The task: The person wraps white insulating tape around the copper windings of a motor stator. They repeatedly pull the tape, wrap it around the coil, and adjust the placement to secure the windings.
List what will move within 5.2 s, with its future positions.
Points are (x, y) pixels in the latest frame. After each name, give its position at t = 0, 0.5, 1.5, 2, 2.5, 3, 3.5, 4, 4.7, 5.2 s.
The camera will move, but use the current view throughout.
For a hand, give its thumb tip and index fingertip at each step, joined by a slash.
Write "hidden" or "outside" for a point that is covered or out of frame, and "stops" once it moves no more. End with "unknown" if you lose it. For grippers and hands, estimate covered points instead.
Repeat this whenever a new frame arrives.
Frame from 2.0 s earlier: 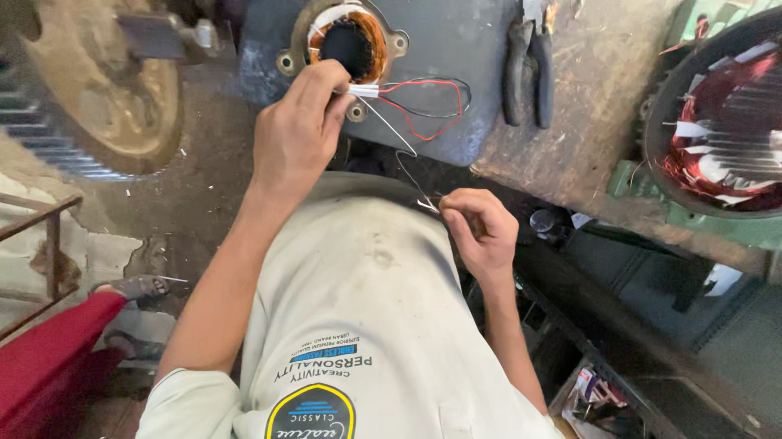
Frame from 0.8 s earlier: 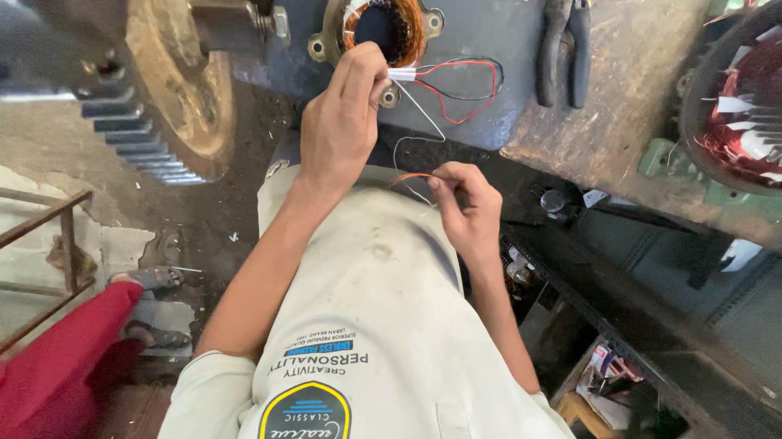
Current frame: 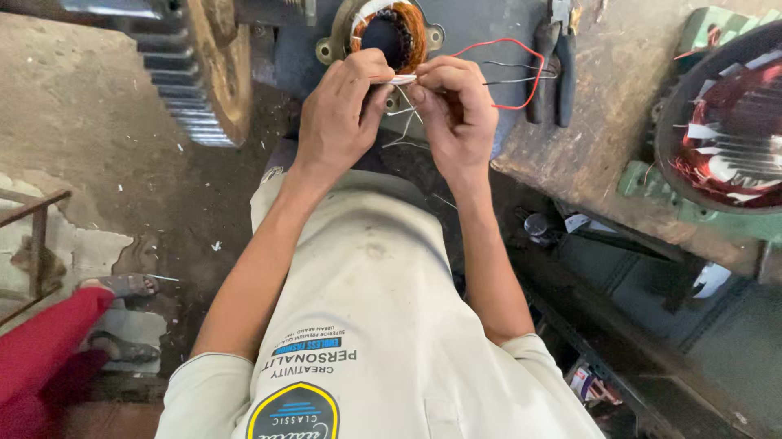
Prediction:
white binding tape: (408, 119) (417, 117) (414, 91) (415, 92) (430, 119) (431, 86) (399, 126) (414, 175) (404, 112) (403, 122)
copper wire needle: (403, 93) (402, 43) hidden hidden hidden hidden hidden hidden hidden hidden
left hand: (394, 85)/(390, 68) (392, 102)/(388, 83) (397, 113)/(388, 89) (393, 109)/(389, 84) (394, 87)/(388, 74) (394, 80)/(387, 66) (393, 76)/(392, 56) (396, 80)/(392, 62) (388, 83)/(385, 60) (378, 80)/(383, 75)
right hand: (410, 85)/(422, 75) (432, 48)/(438, 40) (447, 61)/(433, 23) (422, 75)/(414, 47) (418, 68)/(432, 30) (439, 97)/(444, 92) (406, 105)/(411, 96) (445, 292)/(446, 290) (416, 83)/(410, 74) (411, 80)/(409, 63)

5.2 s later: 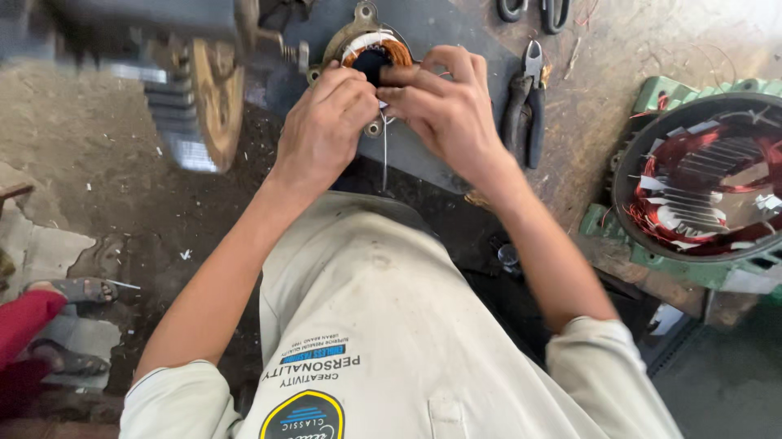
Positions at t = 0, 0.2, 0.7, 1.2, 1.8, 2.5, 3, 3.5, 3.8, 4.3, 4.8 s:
white binding tape: (385, 152) (385, 139) (410, 161) (401, 126) (404, 131) (411, 151) (409, 115) (402, 170) (456, 134) (488, 206) (492, 252)
left hand: (364, 111)/(369, 107) (372, 109)/(372, 103) (377, 112)/(374, 100) (377, 110)/(375, 102) (379, 104)/(377, 89) (393, 115)/(384, 101) (389, 113)/(384, 94) (388, 111)/(384, 95) (390, 102)/(384, 89) (376, 111)/(377, 93) (380, 114)/(377, 96)
right hand: (395, 115)/(394, 99) (385, 139)/(408, 126) (415, 211)/(427, 207) (405, 139)/(392, 158) (426, 98)/(414, 94) (411, 108)/(398, 96) (418, 120)/(417, 110) (407, 104)/(415, 108) (507, 160)/(484, 167) (589, 307)/(587, 308) (595, 386)/(599, 373)

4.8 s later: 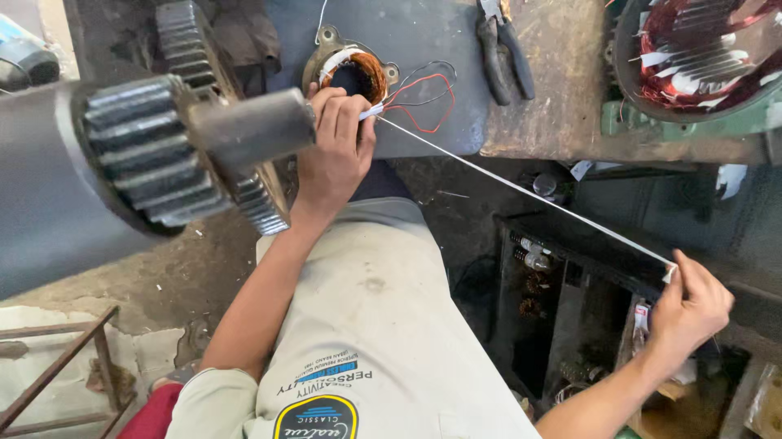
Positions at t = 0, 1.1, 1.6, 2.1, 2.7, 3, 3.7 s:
white binding tape: (525, 191) (400, 108) (407, 119) (411, 112) (393, 123) (410, 113) (405, 120)
left hand: (373, 117)/(364, 104) (389, 118)/(338, 88) (378, 105)/(339, 87) (375, 120)/(362, 98) (370, 108)/(362, 101) stops
right hand: (679, 272)/(678, 259) (430, 94)/(381, 72) (416, 94)/(372, 88) (391, 86)/(366, 45) (410, 134)/(419, 115) (438, 125)/(444, 121) (403, 151)/(406, 150)

